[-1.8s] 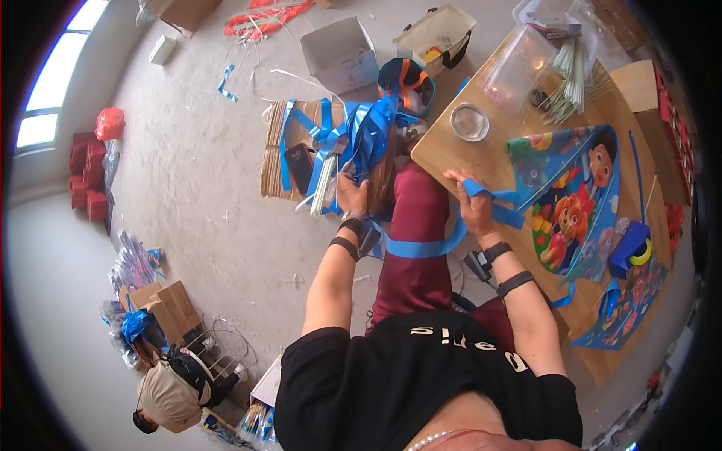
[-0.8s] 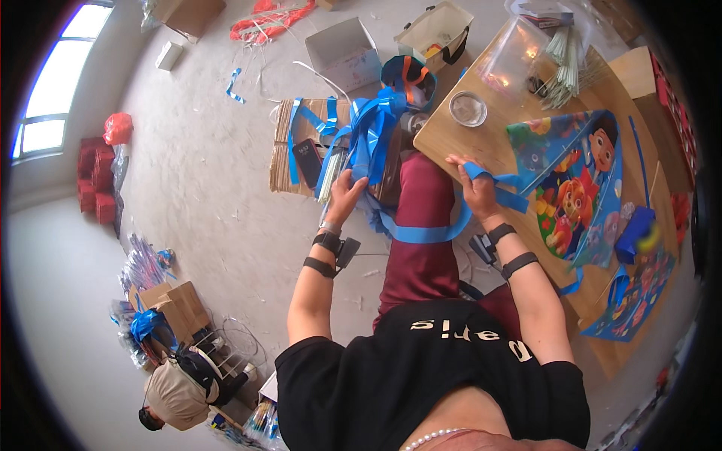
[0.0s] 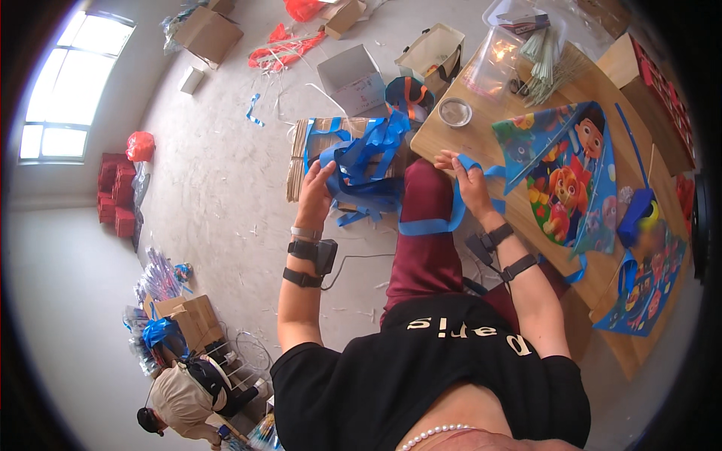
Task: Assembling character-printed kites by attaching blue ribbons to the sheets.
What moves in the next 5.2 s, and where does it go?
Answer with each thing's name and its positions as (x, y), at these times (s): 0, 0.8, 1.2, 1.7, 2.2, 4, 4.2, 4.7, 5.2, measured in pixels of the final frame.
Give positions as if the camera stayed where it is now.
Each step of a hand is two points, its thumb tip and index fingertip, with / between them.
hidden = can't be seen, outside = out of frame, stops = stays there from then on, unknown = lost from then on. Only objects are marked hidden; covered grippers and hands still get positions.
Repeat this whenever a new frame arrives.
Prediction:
bundle of blue ribbons: (359, 165) (314, 220) (266, 287) (222, 327) (210, 326) (305, 257) (306, 257) (312, 254) (318, 240)
long blue ribbon: (456, 216) (452, 213) (445, 223) (437, 225) (416, 243) (367, 238) (366, 240) (364, 257) (356, 224)
left hand: (332, 163)/(334, 156) (269, 254)/(263, 218) (209, 332)/(211, 297) (172, 389)/(166, 364) (146, 340)/(146, 306) (263, 245)/(285, 236) (258, 245)/(283, 239) (273, 243)/(300, 242) (287, 260)/(312, 251)
right hand: (455, 159)/(444, 154) (467, 183)/(446, 174) (463, 194)/(441, 186) (457, 193)/(435, 186) (455, 202)/(419, 199) (349, 250)/(332, 255) (346, 251)/(326, 258) (355, 227)/(332, 235) (361, 184)/(331, 183)

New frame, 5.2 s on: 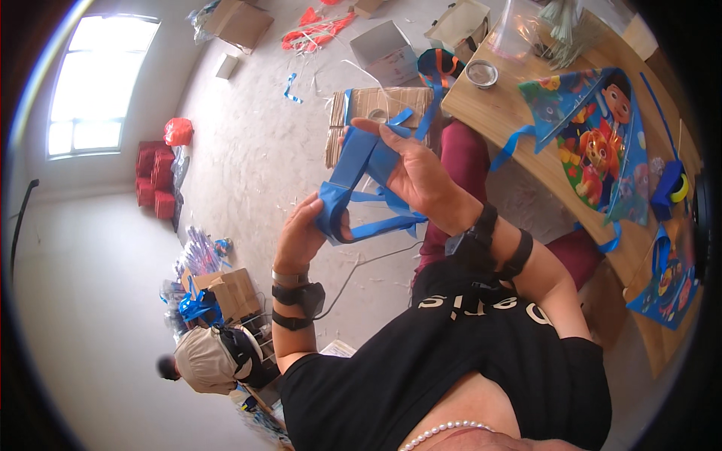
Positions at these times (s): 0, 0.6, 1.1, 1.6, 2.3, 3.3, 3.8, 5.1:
bundle of blue ribbons: (347, 180) (330, 188) (371, 160) (386, 144) (368, 207) (310, 230) (306, 120) (386, 161)
long blue ribbon: (384, 163) (361, 146) (379, 130) (404, 79) hidden (440, 143) (405, 68) (432, 190)
left hand: (317, 200)/(343, 195) (367, 217)/(355, 187) (361, 172)/(354, 142) (396, 195)/(409, 183) (351, 308)/(390, 290) (263, 352)/(284, 295) (282, 232)/(294, 169) (390, 199)/(382, 189)
right hand: (386, 125)/(358, 126) (340, 153)/(316, 157) (359, 138)/(338, 136) (388, 72)/(362, 77) (408, 76)/(389, 79) (427, 106)/(410, 113) (354, 1)/(339, 8) (591, 251)/(556, 249)

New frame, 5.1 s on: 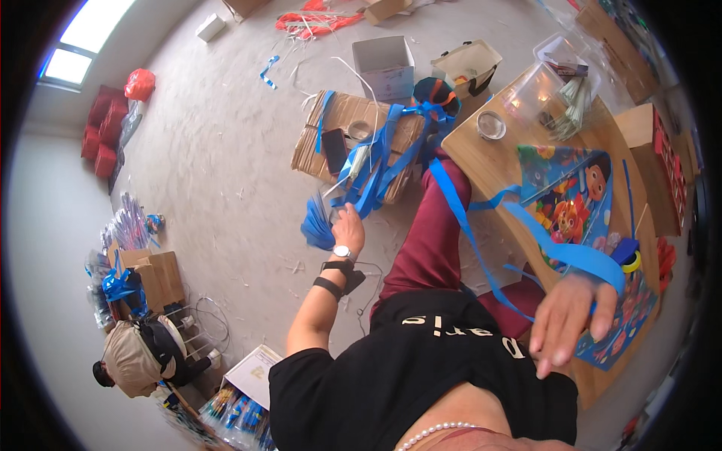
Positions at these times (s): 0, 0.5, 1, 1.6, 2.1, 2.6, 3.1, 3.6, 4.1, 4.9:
bundle of blue ribbons: (367, 180) (377, 180) (378, 173) (376, 161) stops
long blue ribbon: (479, 257) (492, 243) (490, 253) (491, 250) (483, 253) (486, 250) (489, 249) (484, 249) (485, 255) (478, 253)
long blue ribbon: hidden hidden hidden (407, 161) (407, 161) (407, 161) (407, 161) (401, 161) (378, 127) (342, 144)
left hand: (355, 218)/(349, 206) (362, 235)/(355, 218) (368, 241)/(367, 233) (346, 176)/(335, 172) (344, 176)/(339, 179) (404, 178)/(395, 168) (395, 172)/(391, 173) (384, 171)/(383, 174) (344, 99)/(350, 105) (310, 135)/(306, 138)
right hand: (598, 332)/(591, 336) (651, 360)/(625, 377) (668, 352)/(671, 336) (591, 247)/(586, 225) (566, 239)/(554, 224) (560, 244)/(546, 229) (553, 243)/(538, 230) (524, 232)/(507, 221) (524, 244)/(506, 232) (519, 241)/(503, 231)

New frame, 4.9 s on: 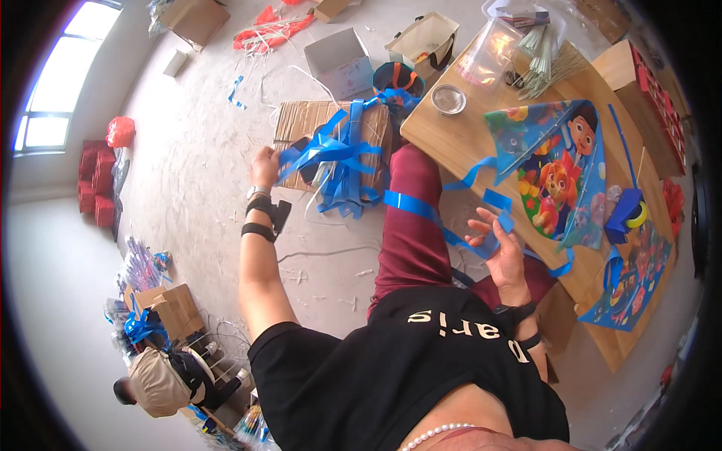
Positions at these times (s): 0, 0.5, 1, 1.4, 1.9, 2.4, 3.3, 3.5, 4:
long blue ribbon: (457, 240) (458, 235) (464, 225) (474, 248) (506, 269) (512, 261) (505, 239) stops
long blue ribbon: (310, 152) (323, 138) (356, 112) (381, 102) (448, 239) (487, 246) (499, 247) stops
left hand: (277, 152)/(275, 155) (364, 127)/(369, 121) (378, 129)/(378, 122) (380, 58)/(388, 48) (472, 273)/(486, 263) (481, 251)/(482, 243) (495, 250)/(492, 252) (492, 248)/(487, 249) (485, 253)/(482, 249)
right hand: (500, 220)/(482, 212) (496, 212)/(480, 206) (505, 213)/(489, 206) (522, 227)/(501, 212) (535, 242)/(513, 235) (544, 240)/(526, 216) (542, 210)/(526, 190) (543, 208)/(527, 188) (552, 199)/(536, 181)

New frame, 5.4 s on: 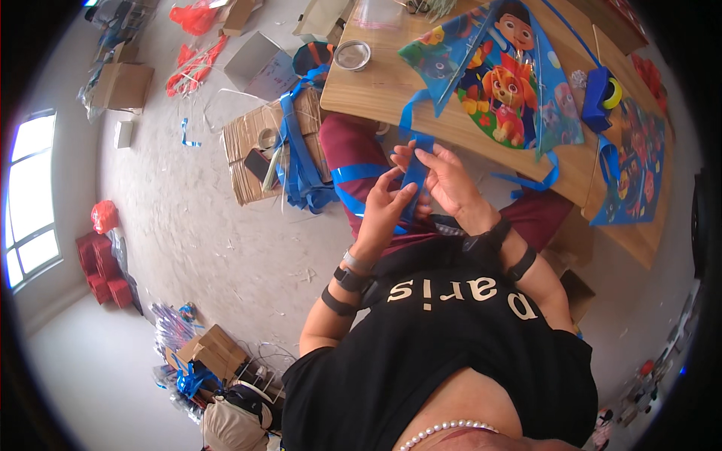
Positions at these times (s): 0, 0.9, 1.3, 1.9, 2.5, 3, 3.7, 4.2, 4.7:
long blue ribbon: (413, 180) (412, 179) (413, 182) (389, 195) (449, 190) (495, 171) (506, 160) (510, 159) (503, 162)
long blue ribbon: (410, 192) (409, 190) (409, 193) (376, 209) (424, 210) (489, 165) (489, 161) (484, 166) (484, 167)
left hand: (415, 188)/(406, 168) (410, 196)/(412, 199) (407, 201)/(410, 205) (325, 276)/(327, 279) (447, 177)/(444, 163) (494, 152)/(499, 163) (504, 170)/(498, 173) (498, 171)/(492, 175) (497, 173)/(491, 177)
right hand: (422, 150)/(411, 143) (418, 144)/(407, 137) (424, 140)/(413, 132) (440, 138)/(426, 127) (459, 169)/(448, 144) (494, 176)/(491, 157) (508, 155)/(504, 155) (525, 133)/(531, 128) (509, 140)/(520, 134)

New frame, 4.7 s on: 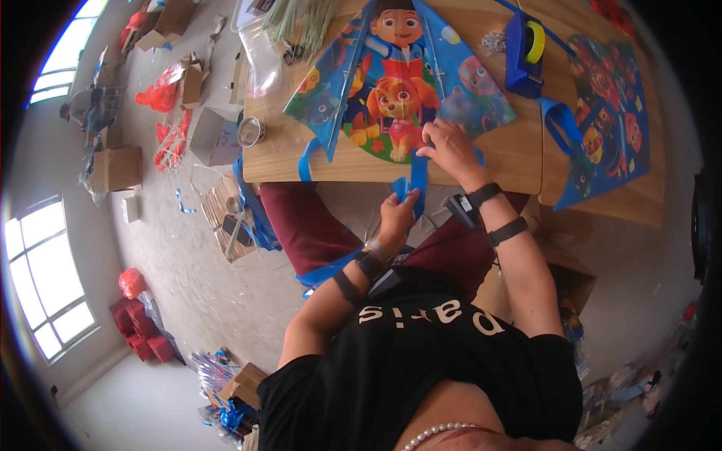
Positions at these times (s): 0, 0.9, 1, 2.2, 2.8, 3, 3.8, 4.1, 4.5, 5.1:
long blue ribbon: (400, 189) (417, 216) (417, 216) (414, 203) (414, 205) (414, 205) (415, 216) stops
left hand: (417, 190)/(412, 196) (420, 162)/(415, 171) (420, 162)/(415, 171) (421, 170)/(415, 183) (420, 170)/(415, 182) (420, 171)/(414, 182) (418, 166)/(412, 181) stops
right hand: (421, 151)/(430, 140) (421, 137)/(431, 133) (421, 135)/(430, 132) (419, 150)/(430, 133) (418, 150)/(430, 132) (418, 151)/(430, 132) (417, 152)/(429, 133) (416, 149)/(429, 132) (417, 142)/(430, 132) (416, 150)/(429, 132)

